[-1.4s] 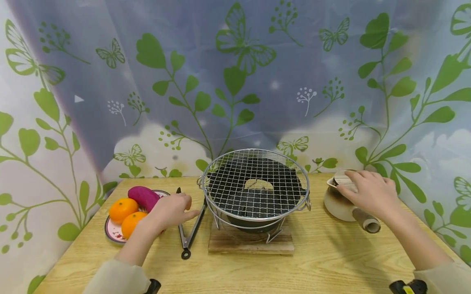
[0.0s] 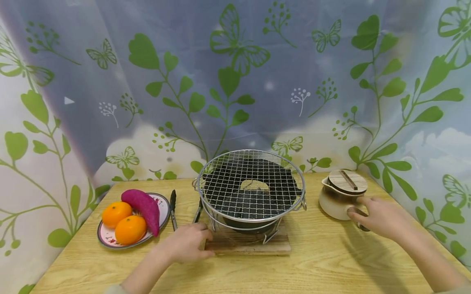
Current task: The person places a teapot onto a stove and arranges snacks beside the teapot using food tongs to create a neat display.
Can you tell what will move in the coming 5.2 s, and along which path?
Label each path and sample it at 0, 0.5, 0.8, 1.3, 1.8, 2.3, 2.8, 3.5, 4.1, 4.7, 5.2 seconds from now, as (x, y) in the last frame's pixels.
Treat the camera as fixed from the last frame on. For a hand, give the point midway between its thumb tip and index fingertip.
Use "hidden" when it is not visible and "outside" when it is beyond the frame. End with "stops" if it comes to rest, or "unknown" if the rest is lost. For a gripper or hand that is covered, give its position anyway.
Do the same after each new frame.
right hand: (344, 203) (346, 210) (347, 211) (348, 210) (348, 208) (350, 208) (349, 211) stops

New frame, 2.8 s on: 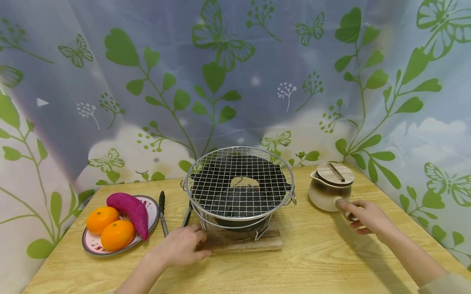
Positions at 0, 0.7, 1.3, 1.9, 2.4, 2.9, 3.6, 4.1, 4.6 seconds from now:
ceramic teapot with wooden lid: (330, 189) (330, 189) (330, 189) (330, 189) (331, 188) (330, 188) (325, 168) (320, 146) (301, 137)
right hand: (337, 204) (335, 206) (335, 205) (334, 208) (335, 206) (339, 205) (340, 190) (340, 168) (328, 161)

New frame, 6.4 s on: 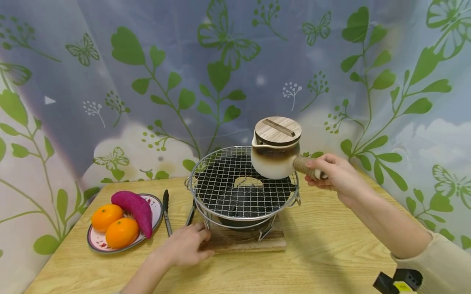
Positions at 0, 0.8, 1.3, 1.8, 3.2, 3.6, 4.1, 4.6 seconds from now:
left hand: (213, 242) (213, 242) (212, 242) (212, 241) (213, 241) (212, 240) (205, 235) (189, 221)
right hand: (305, 164) (304, 160) (301, 156) (301, 157) (318, 192) (303, 211) (290, 227) (277, 242)

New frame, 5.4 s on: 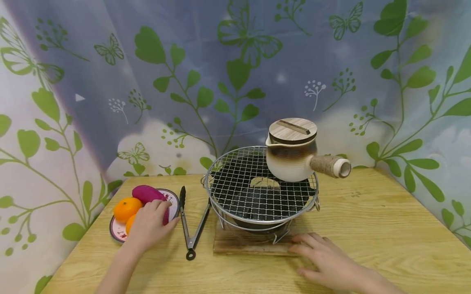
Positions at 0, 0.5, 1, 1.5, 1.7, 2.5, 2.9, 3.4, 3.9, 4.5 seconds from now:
left hand: (178, 209) (160, 210) (157, 213) (170, 211) (178, 211) (198, 214) (201, 214) (200, 207) stops

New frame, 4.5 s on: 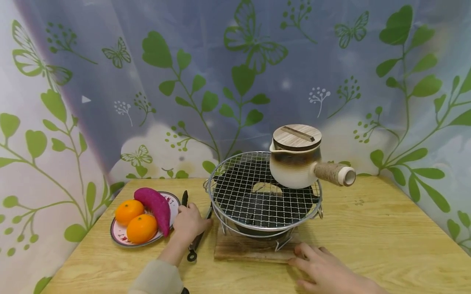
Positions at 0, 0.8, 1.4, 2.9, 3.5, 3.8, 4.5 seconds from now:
metal tongs with black tips: (197, 234) (188, 228) (180, 220) (148, 219) (130, 227) (123, 231) (114, 242)
left hand: (203, 209) (198, 211) (188, 206) (160, 216) (137, 223) (128, 231) (119, 244)

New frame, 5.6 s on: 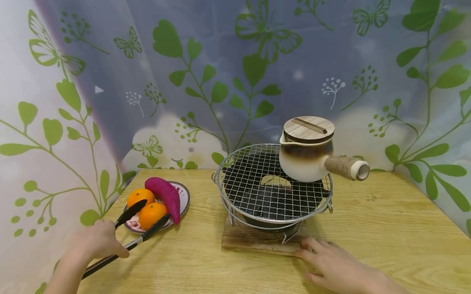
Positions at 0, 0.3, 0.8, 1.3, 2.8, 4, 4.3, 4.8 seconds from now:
metal tongs with black tips: (122, 236) (122, 238) (124, 238) (125, 230) (149, 201) (177, 192) (193, 191) (218, 197)
orange: (153, 216) (153, 216) (155, 215) (156, 204) (178, 170) (219, 159) (238, 164) (266, 176)
left hand: (128, 240) (131, 245) (132, 245) (133, 231) (156, 198) (183, 186) (197, 188) (219, 193)

